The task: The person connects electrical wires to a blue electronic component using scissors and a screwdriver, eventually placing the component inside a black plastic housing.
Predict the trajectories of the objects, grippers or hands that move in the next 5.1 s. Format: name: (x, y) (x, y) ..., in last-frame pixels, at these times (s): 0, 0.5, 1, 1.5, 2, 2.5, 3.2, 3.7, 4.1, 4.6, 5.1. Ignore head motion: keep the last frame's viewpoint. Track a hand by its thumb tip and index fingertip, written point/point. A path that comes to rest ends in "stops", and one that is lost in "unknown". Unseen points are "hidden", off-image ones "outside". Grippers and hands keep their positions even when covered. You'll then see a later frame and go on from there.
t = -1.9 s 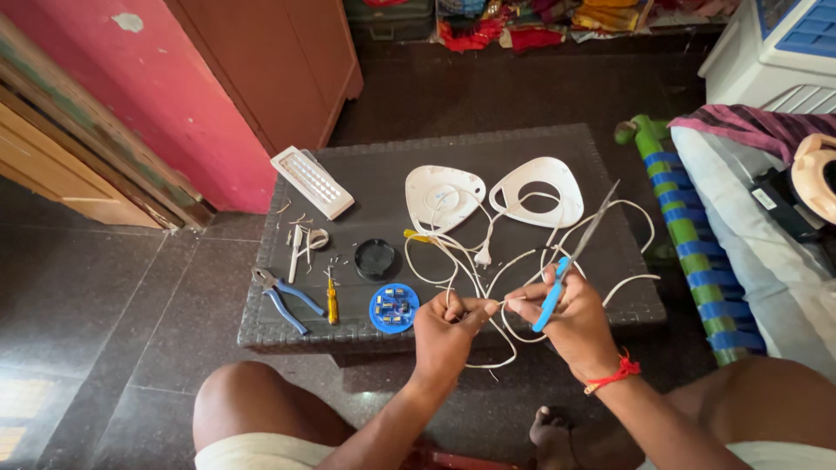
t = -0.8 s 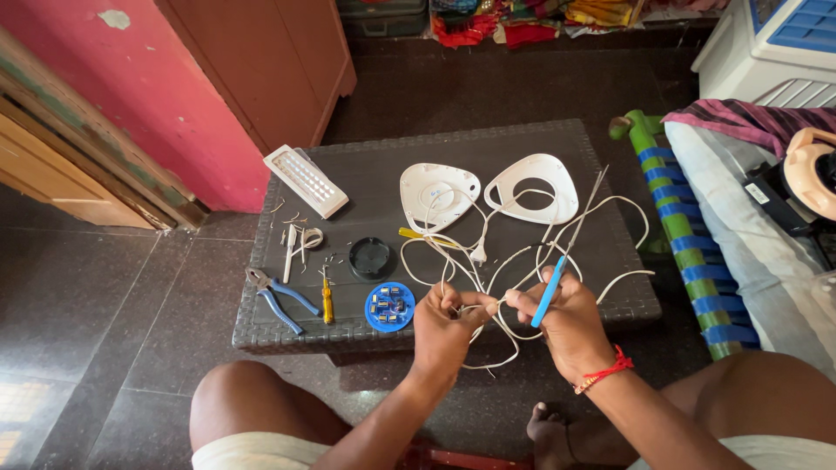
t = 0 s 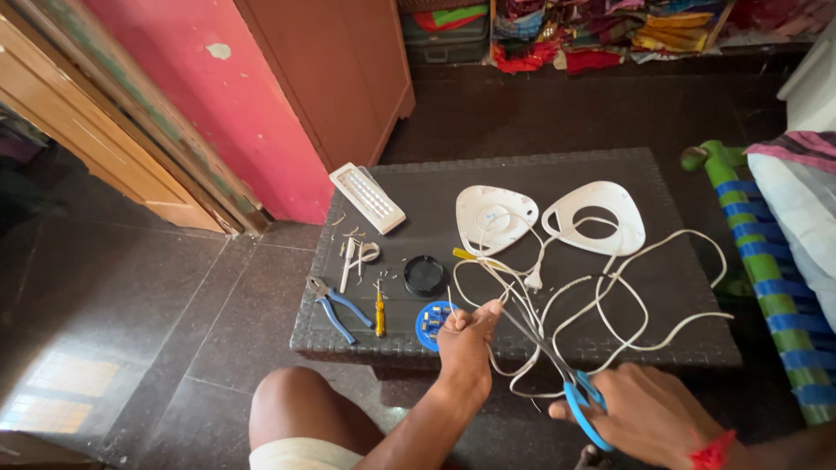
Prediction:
blue-handled scissors: (559, 366) (546, 347) (545, 349) (547, 348) (548, 352) stops
left hand: (494, 311)/(466, 321) (509, 325)/(478, 331) (512, 324)/(479, 329) (514, 328)/(486, 331) (516, 334)/(488, 333) (514, 332)/(491, 336) (515, 323)/(493, 332) (514, 325)/(491, 333) (511, 325)/(491, 336) (511, 325)/(491, 337) (514, 330)/(502, 336)
right hand: (550, 404)/(594, 426) (536, 386)/(589, 381) (531, 390)/(596, 392) (533, 392)/(596, 393) (551, 378)/(582, 392) (537, 388)/(582, 404) (524, 395)/(590, 401) (528, 392)/(593, 407) (524, 395)/(594, 396) (530, 394)/(591, 404) (532, 393)/(591, 397)

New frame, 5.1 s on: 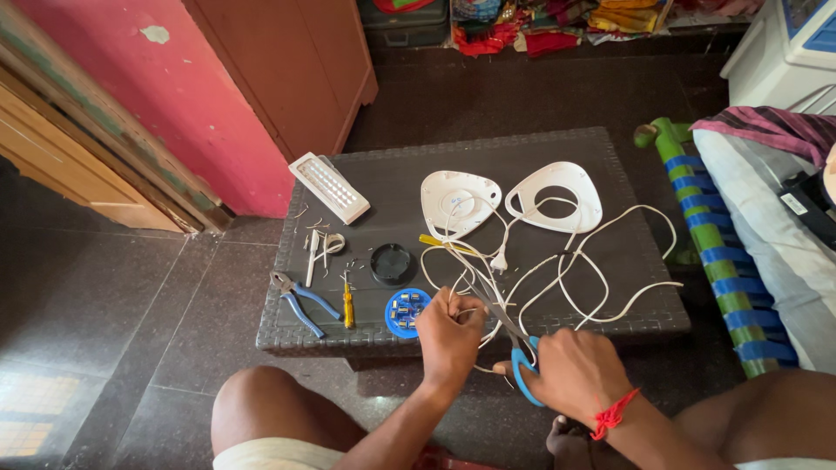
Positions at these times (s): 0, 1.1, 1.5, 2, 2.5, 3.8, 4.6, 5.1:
blue-handled scissors: (512, 334) (572, 288) (570, 271) (560, 269) (565, 268) (590, 250) (769, 264) (617, 266)
white electrical cable: (496, 316) (503, 312) (512, 316) (517, 324) (520, 323) (528, 309) (528, 296) (530, 293)
left hand: (480, 310)/(468, 317) (484, 307)/(455, 307) (503, 315)/(469, 315) (511, 323)/(478, 318) (512, 323)/(480, 318) (522, 307)/(484, 300) (519, 292)/(484, 295) (519, 292)/(489, 298)
right hand: (500, 370)/(555, 369) (535, 318)/(548, 328) (531, 312)/(547, 288) (527, 308)/(542, 290) (528, 306)/(547, 294) (561, 295)/(581, 275) (680, 247)/(671, 257) (567, 298)/(579, 288)

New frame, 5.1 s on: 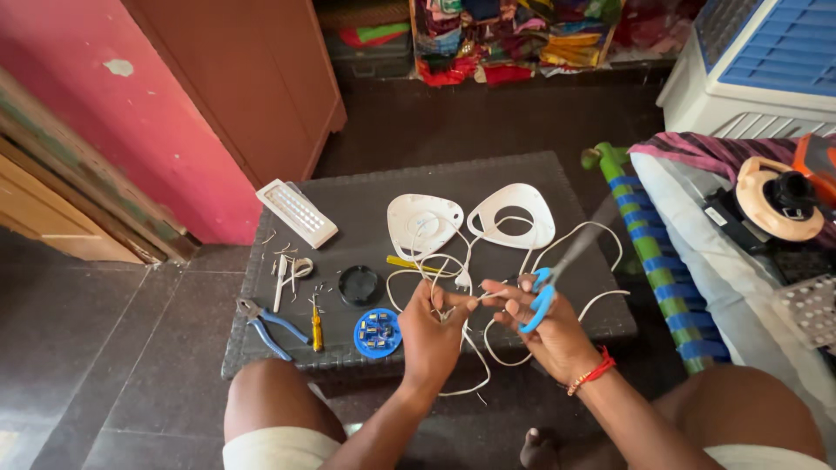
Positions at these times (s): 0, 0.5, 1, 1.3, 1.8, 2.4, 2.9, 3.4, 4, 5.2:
blue-handled scissors: (554, 274) (548, 269) (526, 255) (526, 259) (547, 259) (440, 249) (446, 260) (463, 371) (469, 351) (464, 352)
white electrical cable: (479, 303) (486, 311) (497, 311) (498, 314) (464, 315) (425, 310) (409, 321) (426, 322) (452, 322) (449, 322)
left hand: (470, 302)/(442, 309) (483, 314)/(486, 309) (494, 320)/(501, 326) (494, 325)/(500, 334) (455, 311)/(465, 320) (396, 299)/(419, 311) (375, 307)/(387, 310) (394, 307)/(411, 315) (444, 314)/(451, 320) (433, 319)/(449, 319)
right hand: (512, 305)/(523, 296) (509, 292)/(516, 274) (519, 304)/(513, 264) (522, 304)/(519, 273) (547, 291)/(542, 276) (436, 263)/(430, 264) (445, 271)/(450, 312) (473, 404)/(499, 409) (460, 376)/(506, 392) (456, 384)/(510, 400)

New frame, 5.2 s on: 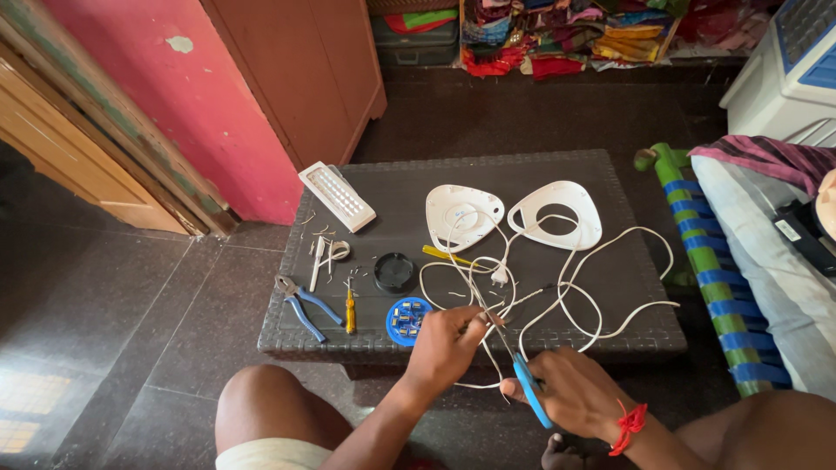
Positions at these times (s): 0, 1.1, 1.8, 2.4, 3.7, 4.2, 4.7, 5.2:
blue-handled scissors: (513, 355) (507, 345) (556, 305) (536, 267) stops
left hand: (481, 316)/(496, 318) (482, 320)/(473, 331) (478, 315)/(484, 315) (483, 328)/(486, 336) (490, 320)/(491, 322) (495, 313)/(498, 315) stops
right hand: (499, 386)/(556, 410) (493, 379)/(543, 388) (541, 328)/(585, 359) (508, 320)/(487, 309) (498, 312)/(503, 308) (505, 299)/(511, 297) stops

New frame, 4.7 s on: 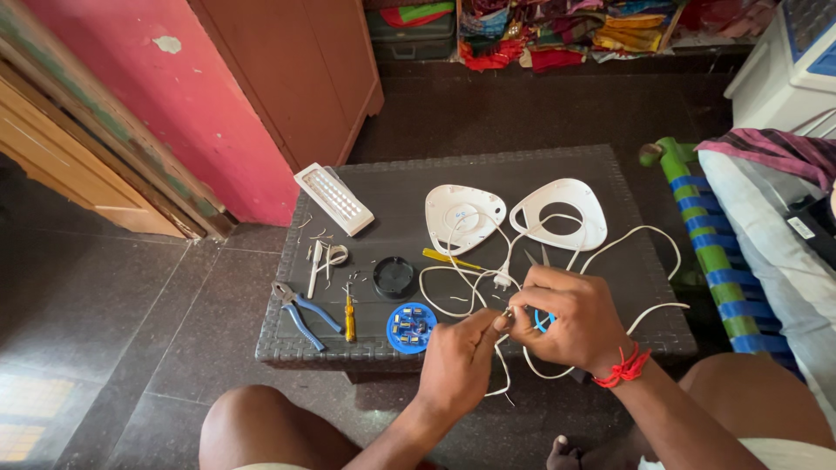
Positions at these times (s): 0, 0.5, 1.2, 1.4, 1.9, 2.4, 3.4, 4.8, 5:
white electrical cable: (507, 317) (506, 316) (484, 304) (480, 308) (481, 320) (485, 327) (503, 332) (463, 309) (454, 303)
left hand: (501, 320)/(504, 320) (497, 319)/(503, 326) (476, 307)/(477, 302) (463, 315)/(463, 307) (469, 327)/(469, 330) (470, 331)/(463, 349) (485, 346)/(485, 361) (448, 297)/(440, 309) (439, 294)/(436, 303)
right hand: (510, 308)/(517, 304) (514, 306)/(511, 303) (485, 308)/(470, 317) (492, 305)/(486, 309) (487, 317)/(488, 315) (493, 329)/(501, 328) (513, 334)/(520, 327) (465, 313)/(471, 317) (459, 309)/(468, 316)

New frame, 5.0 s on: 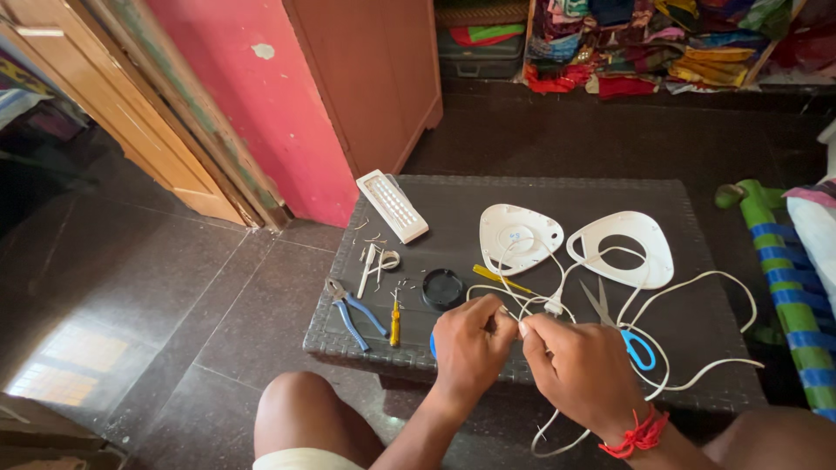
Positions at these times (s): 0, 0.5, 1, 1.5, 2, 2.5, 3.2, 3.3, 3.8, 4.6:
white electrical cable: (519, 322) (549, 319) (542, 309) (512, 302) (514, 303) (552, 358) (603, 370) (607, 370) (620, 368) (610, 373)
left hand: (503, 311)/(498, 321) (409, 278)/(420, 291) (430, 302)/(433, 302) (400, 287)/(409, 295) (429, 287)/(427, 271) (517, 352)/(526, 355) (591, 355)/(603, 361) (600, 362)/(617, 367) (616, 359)/(616, 363) (599, 360)/(601, 365)
right hand: (524, 330)/(532, 338) (567, 325)/(558, 325) (562, 281)/(543, 285) (520, 285)/(507, 282) (520, 289)/(510, 287) (569, 339)/(558, 335) (626, 359)/(620, 350) (634, 360)/(629, 349) (650, 361)/(661, 357) (632, 364)/(643, 356)

